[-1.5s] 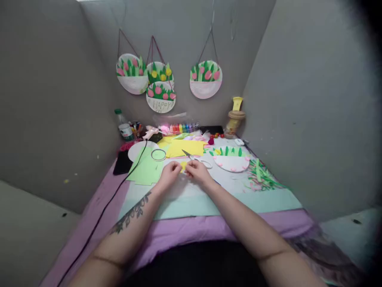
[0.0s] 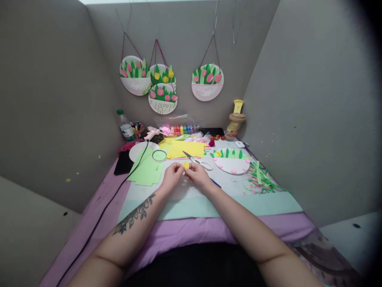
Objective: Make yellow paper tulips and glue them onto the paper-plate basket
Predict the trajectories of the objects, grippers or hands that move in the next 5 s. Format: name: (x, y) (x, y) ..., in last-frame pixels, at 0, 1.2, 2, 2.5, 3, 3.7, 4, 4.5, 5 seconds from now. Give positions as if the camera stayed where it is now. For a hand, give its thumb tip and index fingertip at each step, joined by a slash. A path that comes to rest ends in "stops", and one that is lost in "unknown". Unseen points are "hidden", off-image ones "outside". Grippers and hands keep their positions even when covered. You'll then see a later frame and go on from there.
yellow paper tulip petal: (186, 166) (188, 166) (187, 169) (185, 169) (186, 169) (188, 179) stops
left hand: (183, 168)/(183, 170) (184, 166)/(185, 170) (184, 169)/(185, 170) (181, 170)/(182, 171) (183, 168)/(183, 170) (179, 174)/(179, 175) (180, 178)/(181, 176) (183, 176)/(182, 175) (160, 161)/(161, 162)

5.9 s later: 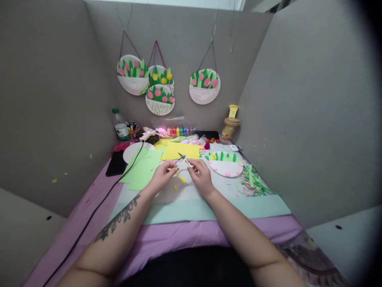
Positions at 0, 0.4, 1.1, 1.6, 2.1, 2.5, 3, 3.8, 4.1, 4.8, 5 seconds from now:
thin tape roll: (181, 165) (184, 166) (181, 165) (179, 166) (151, 163) stops
folded yellow paper petal: (175, 187) (175, 187) (175, 187) (175, 187) hidden hidden hidden (182, 174) stops
left hand: (178, 168)/(177, 169) (182, 172)/(181, 173) (181, 172)/(180, 173) (178, 171)/(179, 173) (164, 168)/(164, 162) (165, 169)/(168, 169) (179, 175)/(180, 177) (182, 174)/(181, 178) (180, 175)/(179, 179) stops
right hand: (190, 168)/(187, 161) (190, 168)/(185, 168) (190, 168)/(187, 169) (187, 170)/(187, 174) (183, 182)/(178, 178) (181, 186)/(174, 184) (184, 174)/(182, 167) (187, 172)/(187, 164) (185, 173)/(184, 167) (185, 174)/(186, 175) (185, 174)/(186, 175)

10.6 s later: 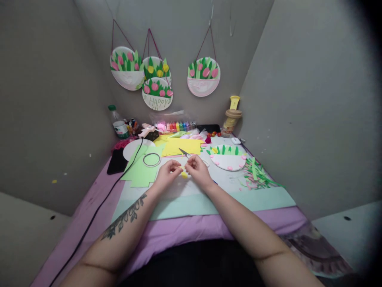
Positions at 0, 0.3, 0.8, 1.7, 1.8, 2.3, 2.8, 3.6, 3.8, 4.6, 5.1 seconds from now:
folded yellow paper petal: (182, 168) (182, 167) (180, 173) (182, 174) (182, 174) (186, 188) (185, 187) (179, 164) (184, 163) stops
left hand: (183, 169)/(180, 167) (181, 169)/(179, 165) (176, 171)/(180, 170) (180, 170)/(181, 175) (180, 170)/(181, 173) (184, 183)/(186, 186) (182, 183)/(185, 186) (179, 165)/(178, 163) (182, 163)/(182, 167) (184, 162)/(185, 165) (184, 164)/(185, 165)
right hand: (186, 166)/(189, 163) (192, 162)/(193, 161) (184, 164)/(184, 168) (183, 169)/(184, 172) (184, 167)/(185, 170) (174, 161)/(173, 163) (170, 161)/(169, 164) (182, 163)/(184, 166) (187, 161)/(187, 165) (188, 162)/(186, 164) (189, 163)/(186, 165)

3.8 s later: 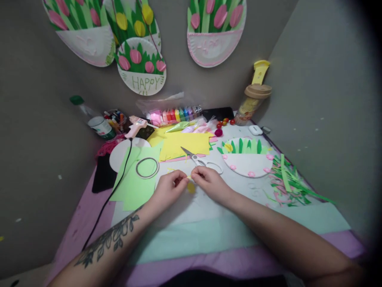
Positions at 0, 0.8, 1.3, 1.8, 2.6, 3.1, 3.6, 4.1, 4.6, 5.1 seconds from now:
folded yellow paper petal: (189, 178) (191, 176) (192, 176) (191, 171) (191, 169) (187, 170) (190, 174) (191, 174) (191, 174) (186, 176)
left hand: (187, 179)/(187, 183) (189, 176)/(191, 178) (190, 178)/(192, 179) (186, 174)/(187, 177) (189, 172)/(188, 175) (186, 171)/(186, 171) (185, 169)/(185, 173) (186, 171)/(186, 174) (189, 172)/(187, 173) (183, 171)/(182, 175)
right hand: (193, 175)/(194, 181) (195, 175)/(192, 177) (196, 176)/(193, 179) (203, 169)/(202, 173) (199, 169)/(194, 168) (201, 167)/(199, 171) (197, 177)/(196, 179) (196, 176)/(195, 178) (198, 177)/(196, 178) (199, 180)/(192, 181)

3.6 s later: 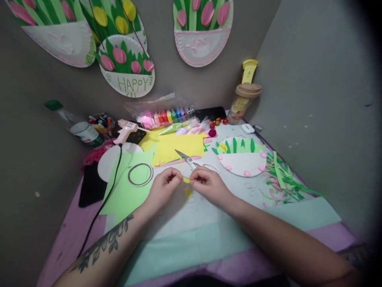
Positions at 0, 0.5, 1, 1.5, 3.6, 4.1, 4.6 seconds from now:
folded yellow paper petal: (186, 180) (186, 180) (186, 179) (182, 183) (188, 193) stops
left hand: (180, 175)/(180, 179) (181, 177)/(181, 180) (184, 178)/(183, 178) (178, 178)/(177, 182) (182, 191)/(183, 196) stops
right hand: (193, 182)/(192, 185) (192, 182)/(192, 184) (194, 182)/(192, 183) (196, 185)/(188, 186) (196, 199)/(190, 206) stops

